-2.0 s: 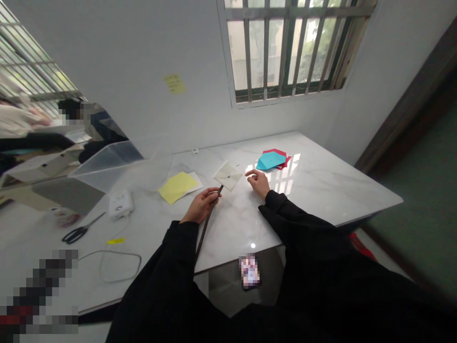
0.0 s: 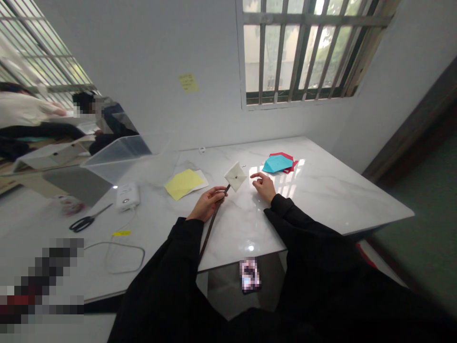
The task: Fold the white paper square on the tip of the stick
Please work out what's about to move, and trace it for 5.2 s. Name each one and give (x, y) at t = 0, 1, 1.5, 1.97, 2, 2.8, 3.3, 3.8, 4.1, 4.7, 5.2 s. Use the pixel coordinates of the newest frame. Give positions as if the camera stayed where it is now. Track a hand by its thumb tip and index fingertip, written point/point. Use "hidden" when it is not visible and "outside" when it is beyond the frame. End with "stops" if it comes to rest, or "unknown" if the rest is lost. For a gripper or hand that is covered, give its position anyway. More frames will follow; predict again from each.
right hand: (256, 184)/(251, 179) (256, 184)/(251, 178) (255, 186)/(255, 167) (252, 189)/(247, 192) stops

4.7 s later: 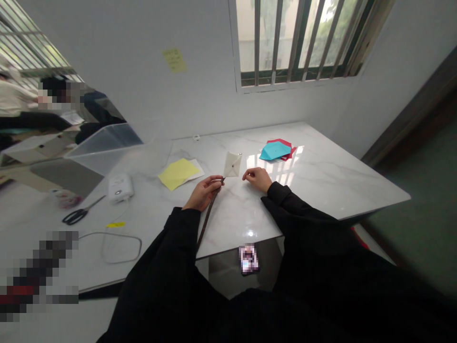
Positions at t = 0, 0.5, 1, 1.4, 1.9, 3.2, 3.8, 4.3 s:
right hand: (247, 177)/(243, 179) (248, 177)/(243, 179) (248, 177)/(243, 179) (248, 177)/(243, 179) (248, 177)/(243, 179) (248, 177)/(243, 179) (249, 176)/(244, 177) (252, 173)/(248, 154)

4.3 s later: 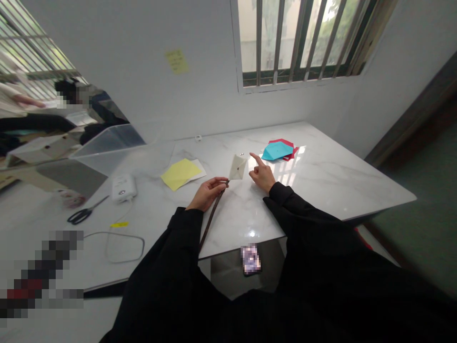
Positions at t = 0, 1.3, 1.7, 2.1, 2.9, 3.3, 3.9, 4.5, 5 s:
right hand: (254, 173)/(251, 154) (250, 178)/(246, 181) (255, 173)/(250, 163) (251, 179)/(246, 182) (250, 179)/(246, 181) (250, 178)/(245, 181) (250, 180)/(242, 177) (251, 176)/(246, 167) (246, 182)/(242, 185)

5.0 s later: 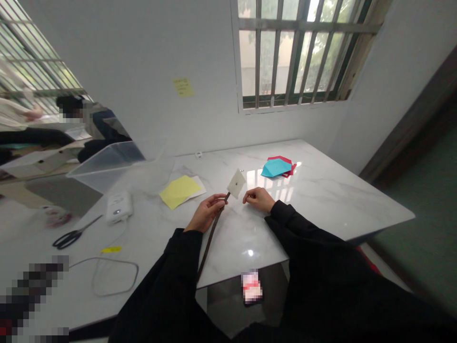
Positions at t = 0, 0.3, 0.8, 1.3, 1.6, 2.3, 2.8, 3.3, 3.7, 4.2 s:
right hand: (249, 200)/(244, 203) (248, 199)/(243, 202) (249, 199)/(244, 202) (249, 199)/(244, 202) (255, 191)/(251, 181) (253, 193)/(246, 186) (254, 193)/(247, 183) (253, 194)/(246, 194) (251, 199)/(244, 199) (254, 194)/(247, 188)

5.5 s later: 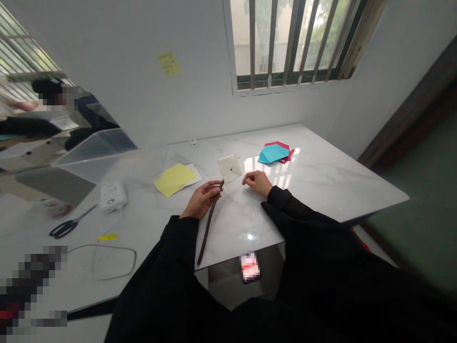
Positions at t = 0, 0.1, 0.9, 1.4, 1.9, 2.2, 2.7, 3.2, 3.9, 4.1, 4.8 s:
right hand: (248, 181)/(243, 184) (248, 180)/(244, 181) (246, 185)/(242, 189) (249, 179)/(245, 182) (249, 179)/(245, 181) (251, 177)/(246, 177) (252, 177)/(248, 161) (250, 178)/(245, 178) (247, 183)/(243, 186) (248, 181)/(244, 183) (249, 181)/(244, 183)

